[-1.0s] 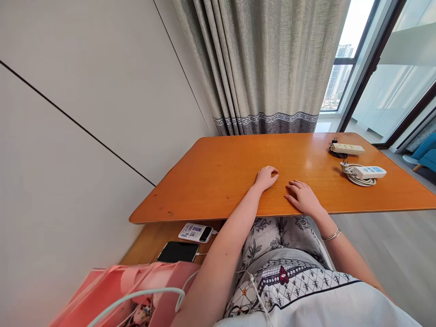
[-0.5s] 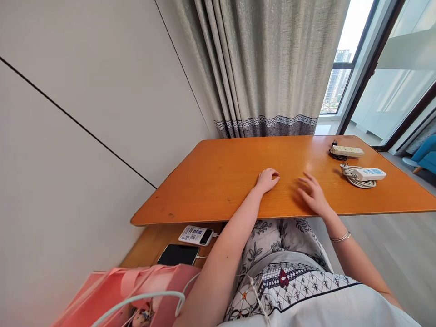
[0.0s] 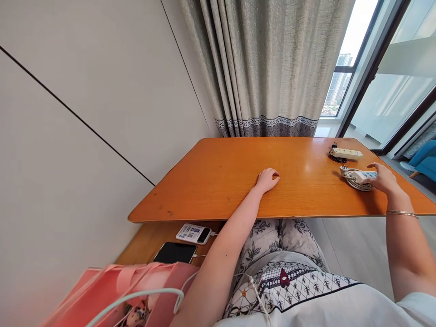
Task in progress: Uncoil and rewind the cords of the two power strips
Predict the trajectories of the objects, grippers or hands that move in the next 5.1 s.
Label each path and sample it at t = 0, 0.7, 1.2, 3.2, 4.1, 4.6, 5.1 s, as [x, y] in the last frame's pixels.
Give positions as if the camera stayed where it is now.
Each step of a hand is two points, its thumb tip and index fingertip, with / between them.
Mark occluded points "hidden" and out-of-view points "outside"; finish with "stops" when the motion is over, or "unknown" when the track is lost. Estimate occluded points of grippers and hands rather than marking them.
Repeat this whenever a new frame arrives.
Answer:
white power strip with white cord: [365, 176] [319, 174] [301, 159] [359, 162] [369, 169] [377, 171] [388, 171]
left hand: [278, 178]/[279, 176] [283, 177]/[285, 176] [282, 173]/[280, 161] [219, 147]/[222, 147] [269, 178]/[262, 180] [165, 141]/[173, 144] [202, 156]/[203, 154]
right hand: [371, 177]/[366, 168] [322, 183]/[317, 173] [295, 166]/[298, 155] [353, 169]/[360, 160] [354, 171]/[359, 164] [362, 168]/[364, 164] [367, 171]/[369, 163]

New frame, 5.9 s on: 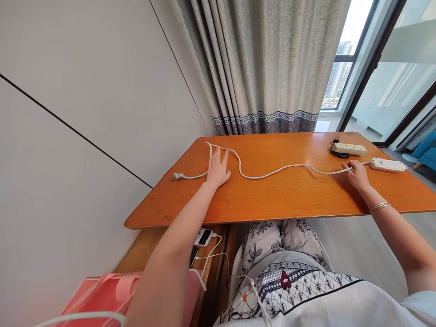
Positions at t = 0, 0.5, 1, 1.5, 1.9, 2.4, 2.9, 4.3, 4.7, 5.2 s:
cream power strip with black cord: [349, 148] [349, 148] [349, 148] [348, 148] [347, 150] [302, 128] [322, 124] [408, 170] [410, 174] [407, 176]
left hand: [228, 172]/[228, 153] [242, 176]/[244, 177] [235, 171]/[238, 172] [236, 167]/[237, 166] [236, 168]/[237, 165] [259, 167]/[263, 165] [266, 149]/[254, 130] [216, 144]/[224, 162] [229, 160]/[229, 173] [265, 172]/[264, 157]
right hand: [341, 165]/[344, 169] [360, 163]/[357, 162] [357, 155]/[354, 151] [342, 151]/[342, 141] [332, 151]/[335, 148] [295, 134]/[300, 117] [313, 136]/[326, 108] [391, 164]/[387, 170] [389, 167]/[383, 173] [325, 172]/[319, 159]

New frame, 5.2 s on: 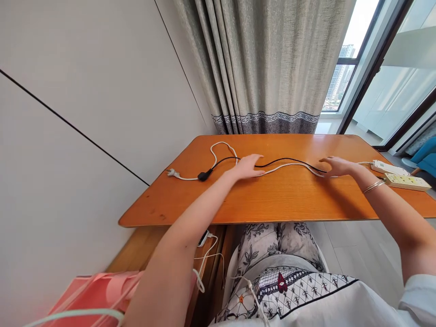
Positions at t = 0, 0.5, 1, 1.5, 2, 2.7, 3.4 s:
white power strip with white cord: [390, 168] [389, 167] [391, 170] [315, 172] [316, 170] [273, 170] [261, 173]
cream power strip with black cord: [407, 182] [407, 181] [399, 181] [322, 185] [322, 180] [273, 182] [255, 187]
left hand: [264, 173]/[264, 158] [268, 172]/[268, 171] [261, 154]/[256, 159] [290, 165]/[297, 151] [299, 171]/[299, 177] [261, 165]/[261, 168] [245, 162]/[240, 169]
right hand: [324, 175]/[319, 161] [284, 168]/[282, 166] [295, 114]/[300, 111] [234, 63]/[243, 44] [238, 70]/[240, 40] [326, 70]/[326, 65] [338, 128]/[338, 129]

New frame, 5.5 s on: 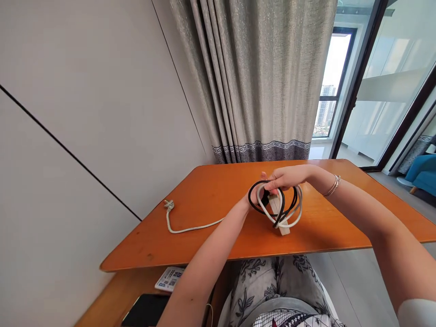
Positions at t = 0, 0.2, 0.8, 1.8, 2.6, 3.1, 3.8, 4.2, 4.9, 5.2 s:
white power strip with white cord: [278, 207] [277, 203] [276, 198] [277, 201] [278, 208] [276, 209] [280, 207] [275, 205] [278, 193] [298, 185]
cream power strip with black cord: [280, 216] [280, 219] [281, 206] [281, 206] [282, 212] [280, 213] [284, 208] [281, 210] [290, 193] [313, 188]
left hand: [266, 170]/[274, 189] [249, 171]/[277, 192] [272, 187]/[271, 187] [273, 182]/[267, 173] [283, 191]/[283, 189] [282, 188]/[280, 191] [289, 202]/[283, 170] [283, 190]/[285, 174] [265, 211]/[267, 202] [237, 210]/[228, 209]
right hand: [262, 192]/[278, 195] [266, 161]/[275, 170] [280, 172]/[282, 180] [283, 180]/[289, 168] [284, 178]/[288, 167] [285, 179]/[285, 169] [285, 168]/[284, 169] [286, 167]/[289, 169] [312, 154]/[313, 156] [344, 149]/[344, 152]

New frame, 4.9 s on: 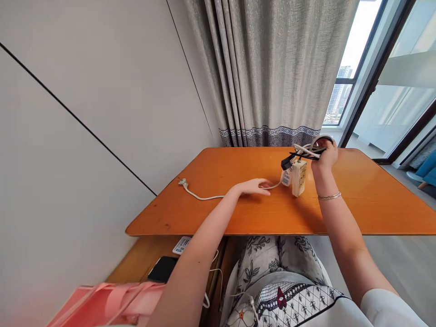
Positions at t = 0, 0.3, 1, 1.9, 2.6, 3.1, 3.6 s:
white power strip with white cord: [286, 177] [307, 170] [270, 196] [266, 191] [243, 189] [219, 187] [183, 179]
cream power strip with black cord: [298, 178] [321, 175] [282, 198] [279, 184] [254, 186] [226, 181] [199, 176]
left hand: [271, 194]/[273, 186] [244, 192]/[235, 190] [268, 144]/[276, 144] [278, 177]/[274, 174] [260, 181]/[247, 170] [233, 178]/[220, 163] [232, 175]/[230, 166]
right hand: [324, 140]/[325, 141] [359, 136]/[359, 138] [291, 142]/[286, 137] [287, 149]/[286, 150] [250, 197]/[250, 184] [260, 191]/[260, 188] [260, 193]/[258, 192]

